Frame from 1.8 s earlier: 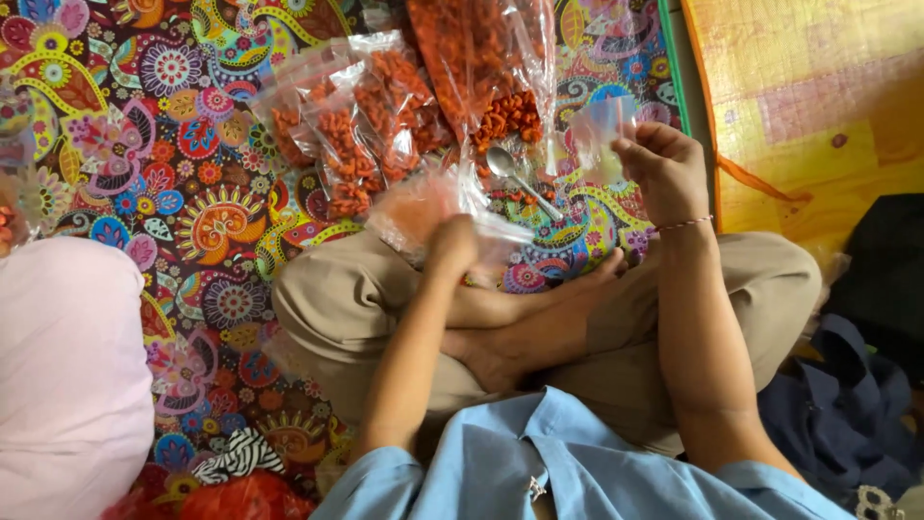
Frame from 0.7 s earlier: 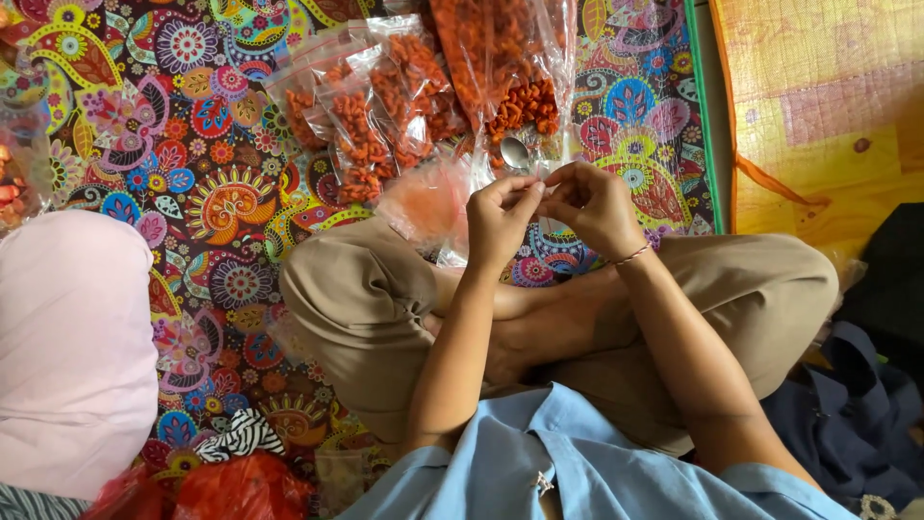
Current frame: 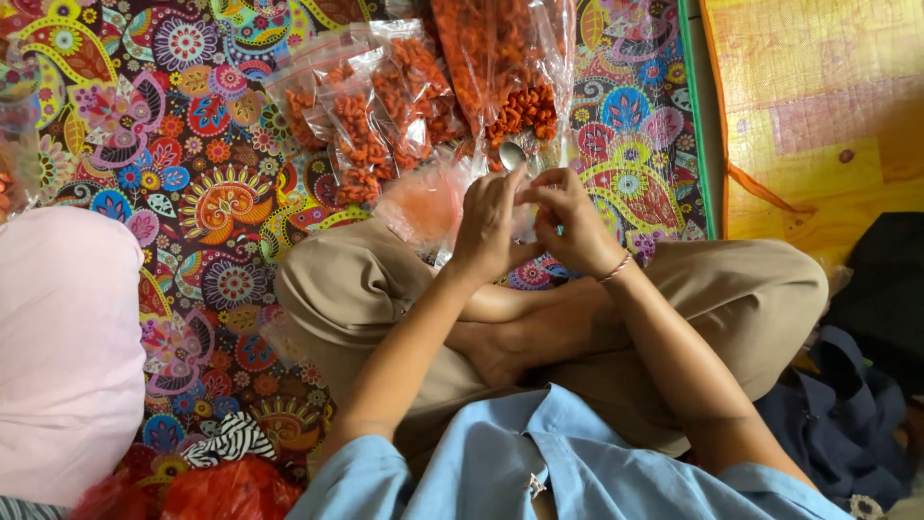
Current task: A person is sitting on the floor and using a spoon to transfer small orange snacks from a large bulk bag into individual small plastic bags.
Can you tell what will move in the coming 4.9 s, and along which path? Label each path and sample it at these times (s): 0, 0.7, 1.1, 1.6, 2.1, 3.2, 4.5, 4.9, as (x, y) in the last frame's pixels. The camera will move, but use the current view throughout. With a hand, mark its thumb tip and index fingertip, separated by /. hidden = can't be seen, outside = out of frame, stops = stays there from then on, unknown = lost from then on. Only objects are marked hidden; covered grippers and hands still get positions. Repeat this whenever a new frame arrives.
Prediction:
metal spoon: (520, 165) (520, 165) (520, 165) (540, 167) (542, 125) hidden (566, 179) (572, 175)
small clear zip bag: (525, 211) (526, 215) (519, 211) (490, 188) (496, 197) (510, 192) (499, 197) (497, 191)
left hand: (550, 232)/(522, 159) (536, 224)/(530, 186) (536, 225)/(529, 192) (514, 195)/(489, 167) (521, 204)/(501, 175) (531, 206)/(514, 178) (519, 212)/(500, 178) (515, 206)/(495, 175)
right hand: (543, 221)/(517, 202) (516, 230)/(525, 205) (514, 226)/(517, 223) (550, 191)/(562, 191) (563, 165)/(554, 136) (536, 142)/(524, 94) (604, 183)/(599, 184) (613, 173)/(611, 175)

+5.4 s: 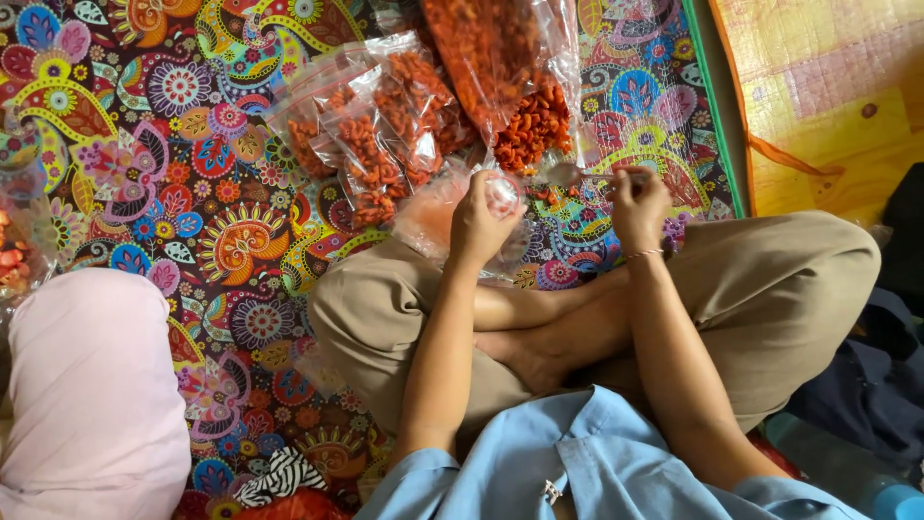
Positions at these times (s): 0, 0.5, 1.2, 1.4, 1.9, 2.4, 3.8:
metal spoon: (592, 176) (582, 171) (595, 169) (578, 177) (578, 169) (572, 169) (597, 153)
small clear zip bag: (502, 198) (504, 199) (506, 203) (507, 205) (508, 202) (486, 219) (518, 212)
left hand: (524, 210)/(495, 176) (536, 215)/(498, 176) (534, 218)/(502, 180) (537, 219)/(505, 182) (533, 218)/(506, 182) (531, 223)/(470, 184) (543, 225)/(510, 190)
right hand: (620, 174)/(616, 172) (607, 171)/(605, 175) (633, 162)/(628, 162) (619, 162)/(610, 168) (609, 166)/(606, 164) (598, 166)/(596, 169) (625, 143)/(622, 145)

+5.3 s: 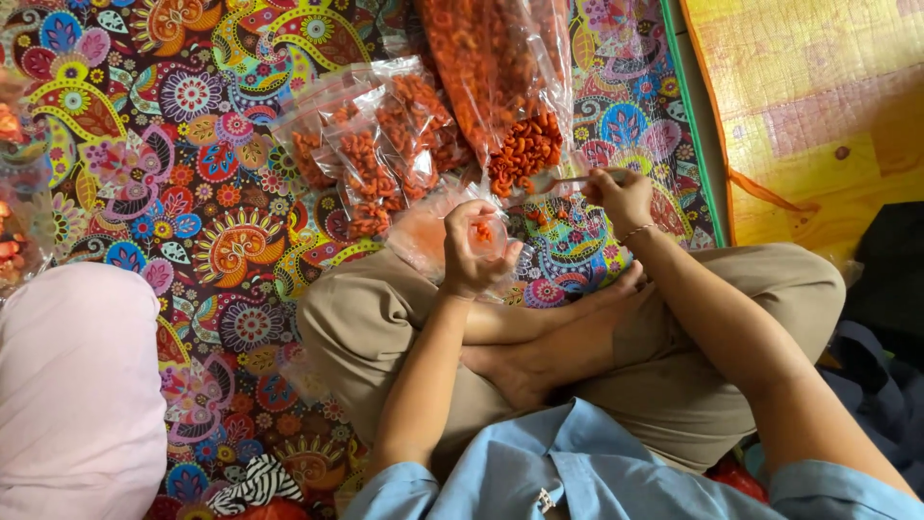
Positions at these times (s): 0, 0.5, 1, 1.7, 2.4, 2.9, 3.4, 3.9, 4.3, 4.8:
metal spoon: (569, 179) (574, 183) (560, 188) (551, 189) (577, 172) (583, 173) (582, 172) (566, 190) (586, 170) (556, 186)
small clear zip bag: (485, 234) (498, 227) (499, 227) (506, 233) (501, 231) (517, 233) (512, 228) (512, 225) (508, 227) (484, 220)
left hand: (523, 241)/(481, 205) (523, 235)/(495, 210) (523, 240)/(496, 212) (525, 246)/(503, 220) (526, 241)/(499, 216) (539, 243)/(514, 217) (533, 241)/(507, 214) (537, 236)/(507, 209) (538, 235)/(510, 207) (510, 227)/(481, 199)
right hand: (598, 170)/(596, 172) (607, 169)/(602, 172) (591, 181)/(585, 182) (581, 179)/(578, 182) (597, 171)/(590, 172) (608, 166)/(609, 169) (613, 162)/(611, 165) (594, 176)/(595, 177) (609, 160)/(606, 163) (585, 172)/(589, 177)

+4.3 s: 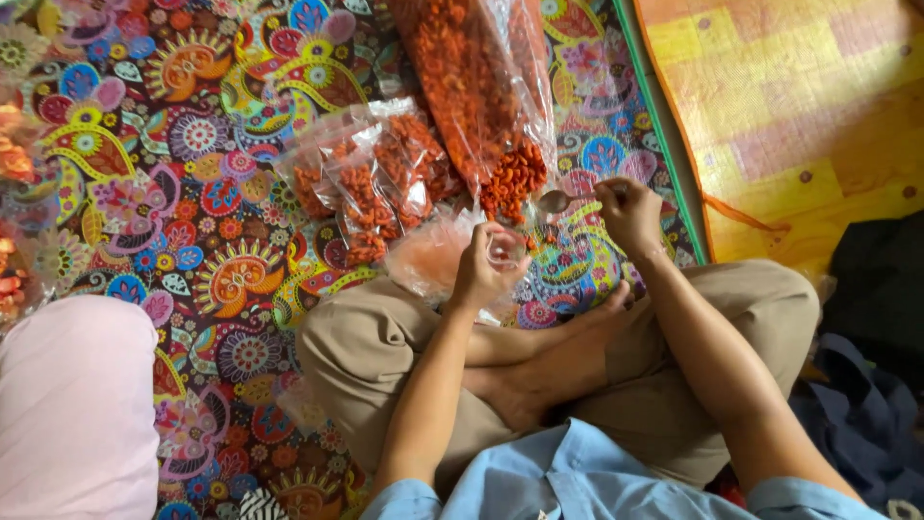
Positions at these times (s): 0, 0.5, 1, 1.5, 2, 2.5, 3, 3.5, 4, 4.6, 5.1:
metal spoon: (579, 198) (550, 212) (565, 204) (578, 190) (561, 199) (565, 197) (563, 200) (544, 211) (543, 222) (566, 189) (557, 196)
small clear zip bag: (504, 251) (481, 245) (504, 249) (506, 248) (498, 246) (499, 248) (497, 250) (498, 253) (494, 255) (503, 256) (506, 253)
left hand: (533, 259)/(506, 233) (507, 252)/(478, 225) (527, 259)/(496, 237) (528, 259)/(502, 233) (519, 258)/(493, 232) (520, 258)/(493, 233) (518, 266)/(491, 237) (517, 270)/(490, 240) (515, 263)/(485, 238) (522, 267)/(497, 240) (523, 269)/(500, 240)
right hand: (601, 188)/(598, 191) (578, 199)/(581, 204) (598, 189)/(593, 192) (604, 182)/(600, 187) (586, 189)/(586, 191) (603, 184)/(596, 187) (586, 191)/(587, 193) (571, 200)/(568, 202) (573, 206)/(570, 208) (587, 184)/(583, 187) (588, 190)/(585, 190)

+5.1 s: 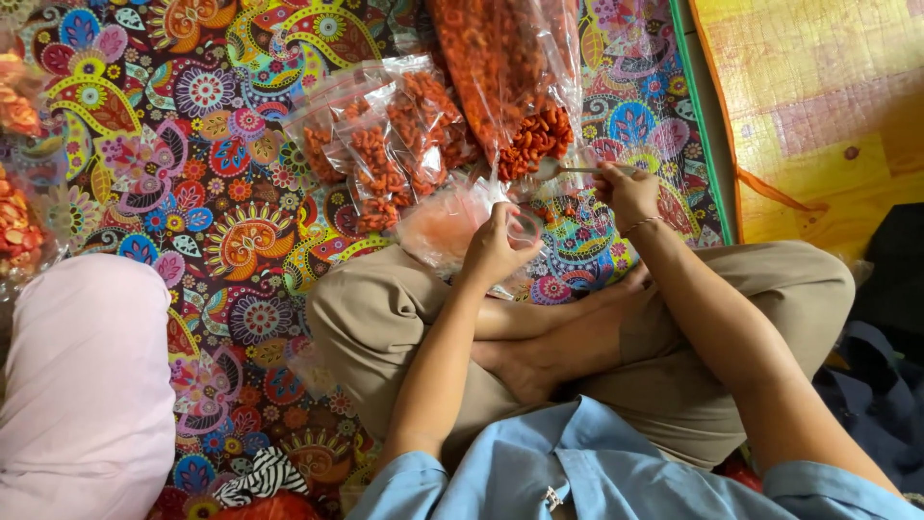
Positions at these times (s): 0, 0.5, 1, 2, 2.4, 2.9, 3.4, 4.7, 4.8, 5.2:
metal spoon: (576, 169) (560, 193) (589, 166) (552, 195) (577, 170) (559, 182) (563, 179) (547, 205) (563, 177) (592, 161)
right hand: (609, 163)/(607, 163) (590, 178)/(587, 179) (616, 158)/(612, 161) (584, 189)/(578, 190) (605, 163)/(602, 161) (591, 171)/(584, 173) (593, 170)/(590, 171) (573, 192)/(570, 203) (602, 164)/(592, 170) (615, 160)/(609, 160)

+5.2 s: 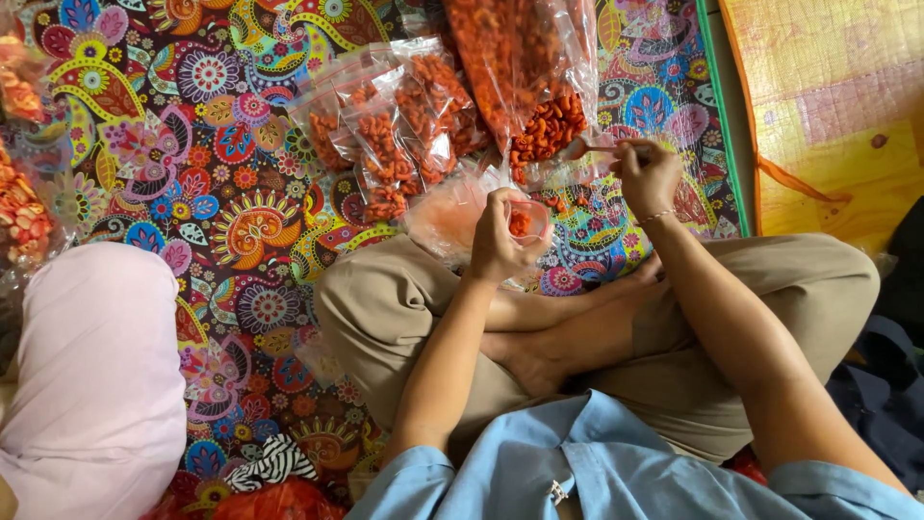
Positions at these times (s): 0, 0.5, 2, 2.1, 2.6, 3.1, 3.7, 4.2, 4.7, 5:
metal spoon: (602, 149) (609, 149) (577, 166) (585, 161) (564, 191) (572, 171) (575, 164) (566, 185) (586, 154) (588, 157)
right hand: (626, 148)/(620, 148) (642, 140)/(635, 142) (610, 154)/(606, 156) (616, 149)/(611, 150) (597, 178)/(586, 188) (601, 164)/(599, 164) (610, 151)/(605, 153) (597, 173)/(590, 176) (615, 150)/(610, 148) (622, 149)/(619, 150)

